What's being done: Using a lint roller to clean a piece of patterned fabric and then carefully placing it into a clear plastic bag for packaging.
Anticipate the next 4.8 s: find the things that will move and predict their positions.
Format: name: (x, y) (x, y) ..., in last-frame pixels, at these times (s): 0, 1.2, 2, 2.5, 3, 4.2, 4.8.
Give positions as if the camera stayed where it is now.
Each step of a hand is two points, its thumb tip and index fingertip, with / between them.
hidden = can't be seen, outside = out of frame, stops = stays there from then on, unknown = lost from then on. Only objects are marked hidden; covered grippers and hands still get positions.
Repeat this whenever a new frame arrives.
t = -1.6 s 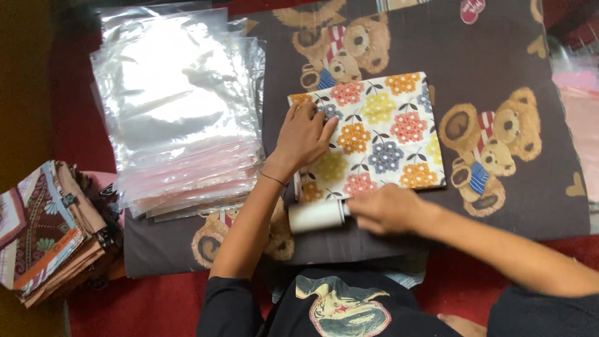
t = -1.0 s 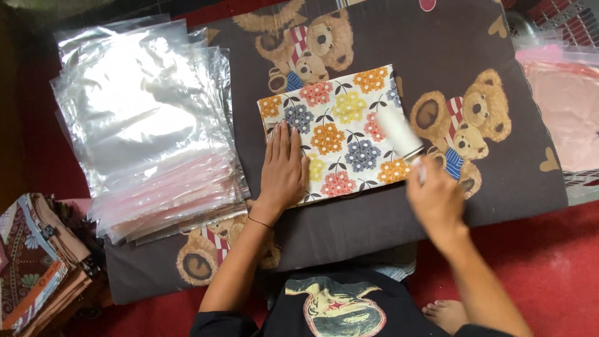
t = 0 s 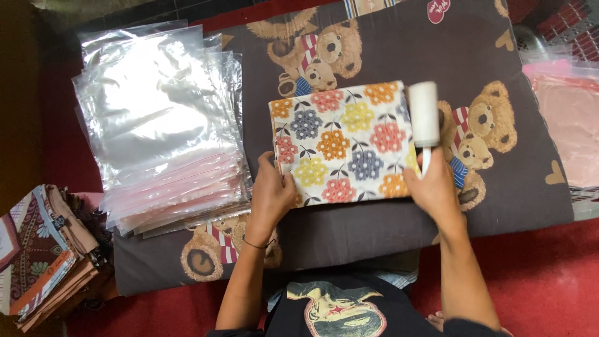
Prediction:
white lint roller: (425, 126) (420, 168) (434, 154) (472, 115) (472, 122) stops
folded floral fabric: (343, 144) (343, 170) (339, 166) (341, 166) (339, 167) (340, 186) (339, 188)
left hand: (290, 179)/(272, 155) (283, 132)/(283, 102) (328, 232)/(333, 215) (298, 237)/(316, 218) (299, 223)/(307, 216) (283, 226)/(277, 202) (178, 175)/(184, 169)
right hand: (406, 175)/(419, 165) (405, 208)/(417, 203) (405, 191)/(420, 191) (467, 149)/(495, 134) (405, 208)/(394, 201) (387, 218)/(414, 224) (284, 188)/(295, 175)

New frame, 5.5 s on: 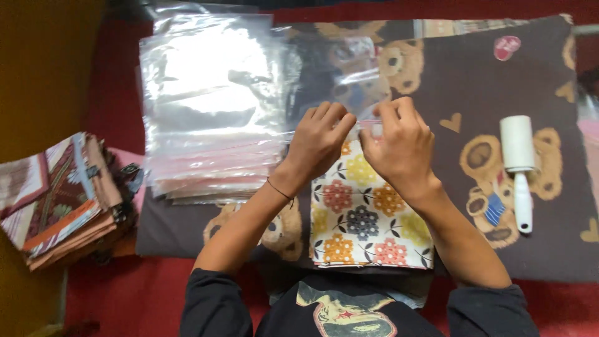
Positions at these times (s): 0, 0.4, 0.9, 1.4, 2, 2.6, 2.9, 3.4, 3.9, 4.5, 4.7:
clear plastic zip bag: (329, 82) (376, 74) (378, 68) (370, 69) stops
left hand: (340, 121)/(344, 129) (329, 138)/(316, 125) (324, 114)/(326, 106) (316, 111)/(317, 104) (321, 124)/(322, 114) (321, 133)/(324, 127) (320, 137)/(322, 127) (328, 137)/(324, 128) stops
right hand: (367, 127)/(378, 115) (436, 125)/(439, 120) (415, 120)/(439, 105) (339, 135)/(338, 122) (349, 142)/(348, 132) (334, 139)/(332, 132) (333, 143)/(330, 130) (385, 147)/(393, 145) (408, 145)/(424, 139) (407, 165)/(397, 155) (404, 163)/(398, 154)

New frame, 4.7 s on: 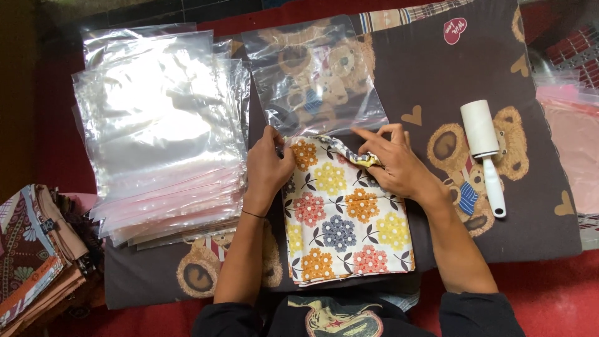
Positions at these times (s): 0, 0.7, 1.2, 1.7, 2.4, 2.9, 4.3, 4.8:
clear plastic zip bag: (316, 77) (319, 78) (318, 79) (316, 84) (318, 80) (323, 80) (329, 77) (334, 79)
right hand: (369, 167)/(362, 158) (381, 153)/(378, 139) (368, 152)/(371, 141) (359, 195)/(366, 189) (366, 154)/(371, 140) (370, 150)/(372, 145) (381, 137)/(396, 137) (387, 133)/(397, 138)

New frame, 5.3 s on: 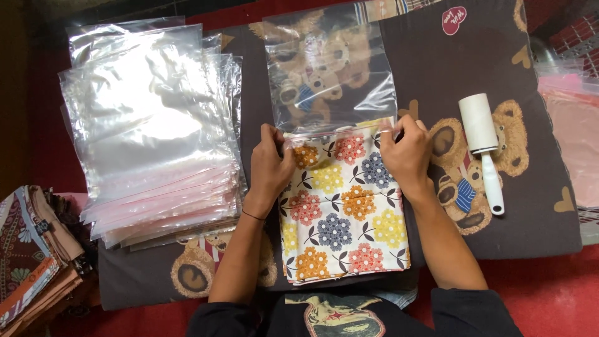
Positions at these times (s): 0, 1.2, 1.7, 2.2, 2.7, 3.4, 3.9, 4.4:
folded floral fabric: (343, 200) (343, 192) (343, 184) (342, 174) (338, 161) (333, 143) (332, 134) (330, 117)
clear plastic zip bag: (329, 72) (327, 78) (328, 79) (324, 81) (322, 82) (324, 82) stops
left hand: (285, 145)/(281, 141) (286, 145)/(274, 135) (285, 155)/(272, 137) (287, 161)/(277, 144) (291, 165)/(278, 145) (287, 160)/(276, 143) (282, 167)/(278, 149) (283, 167)/(279, 148)
right hand: (386, 129)/(395, 136) (380, 130)/(391, 135) (380, 140)/(392, 140) (385, 140)/(392, 142) (386, 144)/(394, 146) (383, 141)/(391, 147) stops

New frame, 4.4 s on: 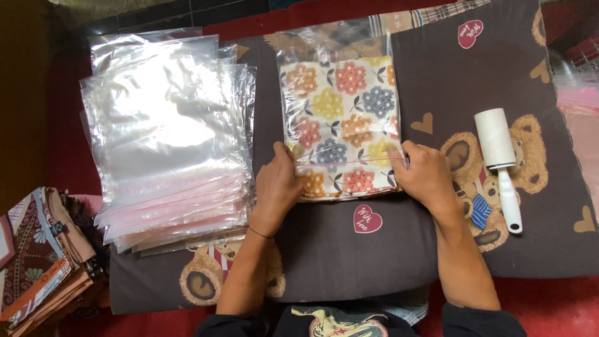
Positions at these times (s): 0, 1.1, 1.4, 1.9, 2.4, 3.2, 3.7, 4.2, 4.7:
folded floral fabric: (342, 129) (342, 106) (341, 102) (342, 99) (345, 111) (349, 121) stops
clear plastic zip bag: (340, 96) (339, 97) (341, 102) (342, 106) (347, 123) (350, 132) stops
left hand: (293, 179)/(289, 159) (294, 167)/(286, 155) (290, 170)/(290, 158) (292, 169)/(292, 158) (324, 225)/(310, 185) (330, 160)/(325, 125) (319, 153)/(325, 135) (321, 154)/(325, 138) (322, 155)/(325, 140)
right hand: (391, 157)/(406, 162) (393, 153)/(406, 160) (395, 151)/(404, 162) (394, 145)/(405, 161) (401, 199)/(406, 157) (384, 156)/(383, 124) (418, 193)/(423, 187) (410, 194)/(412, 189) (403, 193)/(404, 189)

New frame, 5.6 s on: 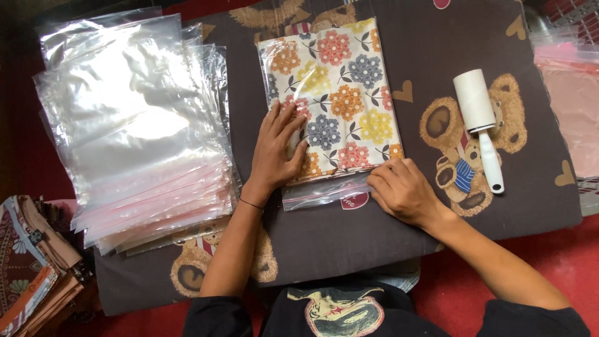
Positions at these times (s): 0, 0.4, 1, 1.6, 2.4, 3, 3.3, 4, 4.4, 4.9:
folded floral fabric: (331, 101) (331, 101) (331, 101) (331, 101) (331, 101) (331, 101) (331, 101) (331, 101) (343, 127) (339, 160)
clear plastic zip bag: (332, 112) (332, 112) (332, 112) (332, 112) (332, 112) (332, 112) (332, 112) (332, 112) (339, 139) (329, 169)
left hand: (307, 141)/(307, 117) (306, 141)/(306, 116) (307, 141)/(306, 117) (306, 141)/(305, 117) (305, 142)/(304, 118) (305, 142)/(304, 118) (305, 141)/(304, 117) (306, 141)/(305, 116) (302, 171)/(305, 159) (354, 217)/(327, 162)
right hand: (369, 183)/(370, 178) (361, 187)/(363, 183) (355, 189)/(356, 184) (341, 191)/(341, 185) (324, 193)/(326, 189) (309, 197)/(313, 192) (305, 196)/(311, 191) (303, 199)/(305, 189) (340, 202)/(356, 173) (393, 141)/(407, 110)

